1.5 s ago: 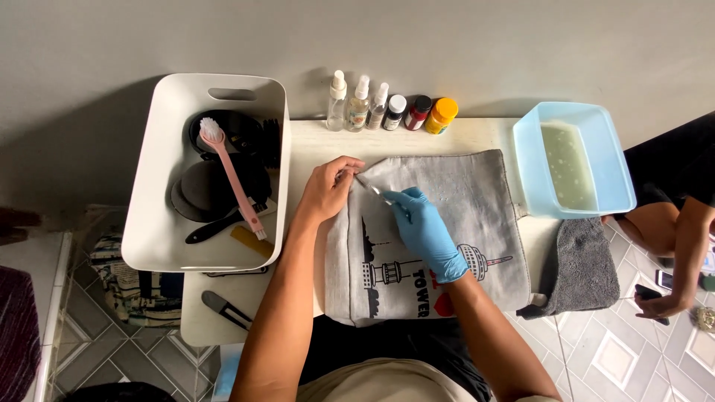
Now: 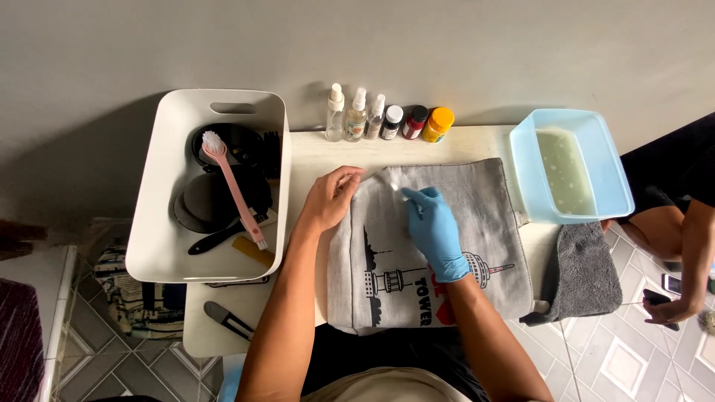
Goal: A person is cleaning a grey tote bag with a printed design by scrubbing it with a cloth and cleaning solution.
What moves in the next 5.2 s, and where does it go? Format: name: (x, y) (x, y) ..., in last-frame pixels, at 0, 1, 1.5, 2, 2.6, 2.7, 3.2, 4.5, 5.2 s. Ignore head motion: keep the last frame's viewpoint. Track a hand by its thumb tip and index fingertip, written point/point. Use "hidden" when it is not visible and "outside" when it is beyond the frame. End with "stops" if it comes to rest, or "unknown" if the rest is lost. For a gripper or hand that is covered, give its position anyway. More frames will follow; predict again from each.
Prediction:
small white toothbrush: (399, 191) (419, 190) (477, 190) (446, 196) (442, 196) (470, 191) (458, 196) (558, 171) (501, 190)
right hand: (410, 204)/(403, 191) (425, 202)/(417, 188) (475, 202)/(471, 189) (460, 208)/(454, 191) (459, 206)/(452, 193) (471, 205)/(467, 191) (472, 206)/(468, 193) (556, 182)/(555, 164) (500, 208)/(496, 195)

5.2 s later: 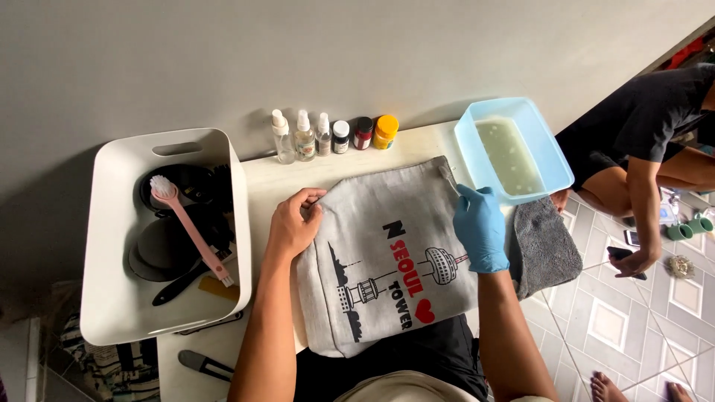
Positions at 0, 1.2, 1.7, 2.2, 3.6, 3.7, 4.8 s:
small white toothbrush: (455, 184) (431, 182) (433, 193) (453, 193) (420, 193) (404, 201) (385, 214)
right hand: (457, 201)/(451, 189) (441, 189)/(437, 177) (433, 207)/(426, 192) (453, 210)/(448, 197) (416, 217)/(409, 200) (413, 219)/(404, 202) (397, 223)/(388, 209)

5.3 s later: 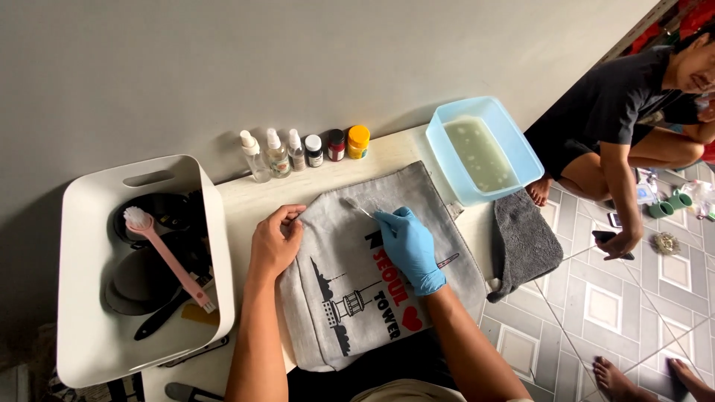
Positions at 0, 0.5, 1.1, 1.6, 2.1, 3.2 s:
small white toothbrush: (368, 214) (477, 144) (444, 174) (370, 216) (364, 216) (388, 190)
right hand: (380, 224)/(374, 213) (480, 160)/(475, 148) (447, 187)/(441, 175) (377, 237)/(367, 222) (381, 229)/(370, 214) (398, 204)/(392, 187)

